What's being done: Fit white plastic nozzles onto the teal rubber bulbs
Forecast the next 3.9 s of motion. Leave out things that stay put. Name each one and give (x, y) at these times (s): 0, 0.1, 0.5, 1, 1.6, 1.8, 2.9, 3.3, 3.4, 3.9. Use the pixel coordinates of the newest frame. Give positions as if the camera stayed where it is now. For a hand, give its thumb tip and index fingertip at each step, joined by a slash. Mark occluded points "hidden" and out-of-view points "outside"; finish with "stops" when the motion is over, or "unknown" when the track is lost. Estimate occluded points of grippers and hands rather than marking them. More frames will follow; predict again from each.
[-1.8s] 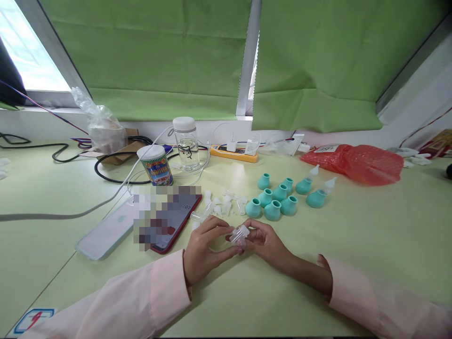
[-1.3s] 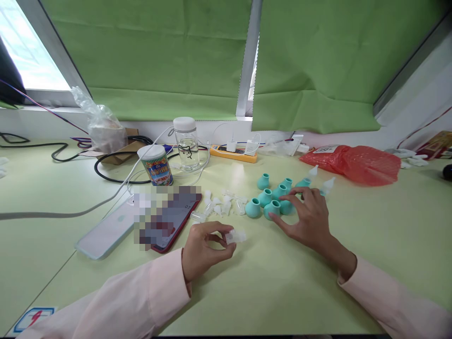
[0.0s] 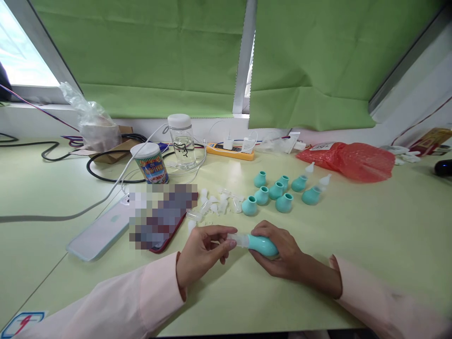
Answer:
teal rubber bulb: (263, 246) (263, 247) (258, 245) (256, 246) (257, 250) (257, 251) (264, 247) (263, 249) (262, 250) (257, 263)
clear plastic connector tube: (239, 240) (239, 241) (236, 241) (234, 246) (240, 253) (240, 254) (246, 240) (243, 241) (243, 241) (243, 253)
white plastic nozzle tip: hidden hidden hidden hidden (201, 232) (201, 232) (230, 230) (232, 234) (231, 235) (231, 249)
left hand: (239, 242)/(238, 233) (239, 242)/(239, 235) (239, 244)/(238, 238) (238, 249)/(242, 243) (238, 260)/(248, 250) (238, 262)/(249, 251) (230, 233)/(230, 227) (233, 237)/(232, 231) (233, 240)/(232, 232) (236, 260)/(238, 248)
right hand: (255, 249)/(251, 237) (255, 246)/(251, 237) (247, 246)/(246, 239) (241, 259)/(244, 245) (242, 271)/(244, 254) (242, 272)/(244, 255) (248, 251)/(244, 244) (247, 252)/(244, 241) (248, 252)/(243, 241) (247, 264)/(243, 253)

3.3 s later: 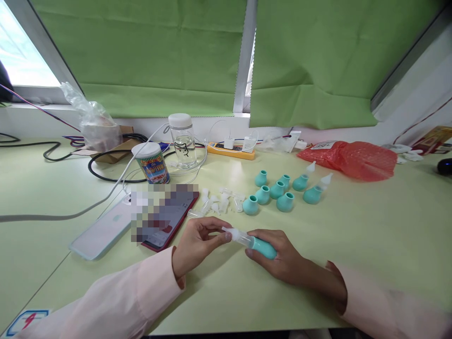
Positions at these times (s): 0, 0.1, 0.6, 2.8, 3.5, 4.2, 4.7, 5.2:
teal rubber bulb: (264, 249) (264, 249) (259, 262) (383, 205) (328, 189) stops
clear plastic connector tube: (244, 240) (245, 240) (245, 253) (412, 195) (335, 179) stops
white plastic nozzle tip: (233, 234) (233, 234) (232, 249) (442, 189) (341, 172) stops
left hand: (234, 237)/(233, 231) (235, 240)/(234, 232) (237, 260)/(240, 248) (235, 250)/(245, 244) (207, 223)/(212, 217) (223, 234)/(230, 228) (222, 232)/(228, 234) (231, 233)/(233, 230)
right hand: (249, 251)/(245, 240) (249, 252)/(245, 240) (249, 263)/(244, 252) (415, 162)/(380, 184) (328, 181)/(332, 177) (248, 207)/(241, 207) (235, 213)/(229, 213) (239, 242)/(233, 232)

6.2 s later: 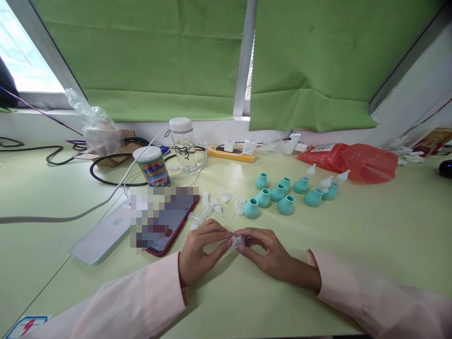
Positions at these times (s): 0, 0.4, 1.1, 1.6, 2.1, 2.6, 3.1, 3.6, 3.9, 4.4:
teal rubber bulb: (251, 209) (251, 209) (251, 209) (251, 211) (253, 241) (253, 246) (254, 249) (254, 253) (253, 244) (208, 234)
clear plastic connector tube: (238, 241) (236, 243) (225, 243) (227, 232) (228, 229) (232, 242) (236, 250) (239, 258) (232, 236) (201, 217)
left hand: (233, 241)/(239, 240) (235, 252)/(244, 241) (230, 247)/(228, 241) (231, 237)/(230, 228) (229, 229)/(220, 226) (235, 246)/(234, 243) (236, 257)/(240, 250) (237, 262)/(245, 254) (236, 243)/(234, 232) (206, 211)/(210, 213)
right hand: (239, 248)/(233, 239) (239, 249)/(230, 241) (254, 220)/(259, 202) (250, 216)/(251, 207) (247, 245)/(239, 233) (248, 247)/(242, 241) (250, 261)/(245, 254) (248, 275)/(245, 259) (240, 252)/(244, 231) (227, 208)/(222, 199)

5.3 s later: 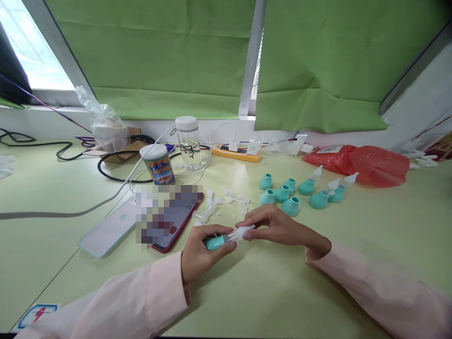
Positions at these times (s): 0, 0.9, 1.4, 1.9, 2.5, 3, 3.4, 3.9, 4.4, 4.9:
teal rubber bulb: (215, 243) (212, 248) (266, 203) (295, 179) (289, 176) stops
clear plastic connector tube: (232, 236) (229, 239) (275, 194) (299, 169) (295, 169) stops
white plastic nozzle tip: (244, 231) (241, 231) (280, 187) (302, 162) (300, 162) (298, 162) stops
left hand: (237, 244)/(235, 238) (234, 248)/(238, 232) (226, 239)/(237, 231) (226, 242)/(237, 242) (227, 244)/(238, 245) (229, 247)/(240, 250) (229, 248)/(239, 252) (228, 230)/(227, 225) (230, 233)/(228, 230) (231, 235)/(228, 232)

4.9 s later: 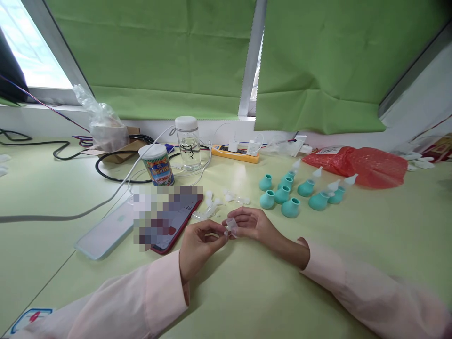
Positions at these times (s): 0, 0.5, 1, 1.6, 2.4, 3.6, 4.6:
clear plastic connector tube: (231, 224) (235, 230) (234, 232) (233, 231) (233, 232) (236, 233) (233, 244)
left hand: (232, 237)/(228, 234) (232, 235)/(229, 230) (231, 233)/(230, 229) (227, 231)/(233, 224) (224, 238)/(239, 224) (231, 232)/(234, 221) (241, 250)/(240, 242)
right hand: (232, 231)/(230, 219) (237, 231)/(233, 222) (237, 232)/(233, 227) (237, 231)/(231, 226) (236, 231)/(232, 227) (236, 230)/(233, 231) (235, 239)/(234, 249)

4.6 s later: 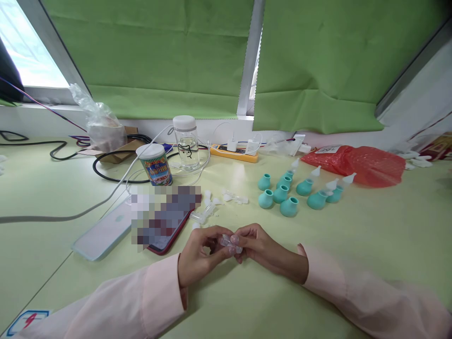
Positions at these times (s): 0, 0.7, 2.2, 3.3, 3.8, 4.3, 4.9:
teal rubber bulb: (266, 200) (265, 200) (250, 241) (243, 251) (242, 251) (241, 251) (248, 230)
clear plastic connector tube: (231, 244) (224, 234) (229, 243) (223, 248) (223, 246) (222, 248) (240, 222)
white plastic nozzle tip: (196, 226) (196, 226) (196, 226) (196, 226) (196, 226) (196, 226) (209, 229)
left hand: (239, 250)/(239, 242) (232, 241)/(223, 232) (236, 253)/(230, 244) (231, 243)/(212, 256) (233, 240)/(215, 258) (230, 242)/(214, 260) (200, 228)/(196, 226)
right hand: (233, 239)/(232, 249) (266, 203)/(268, 199) (248, 254)/(249, 253) (236, 253)/(239, 254) (236, 252)/(239, 253) (228, 267)/(235, 261) (236, 235)/(240, 237)

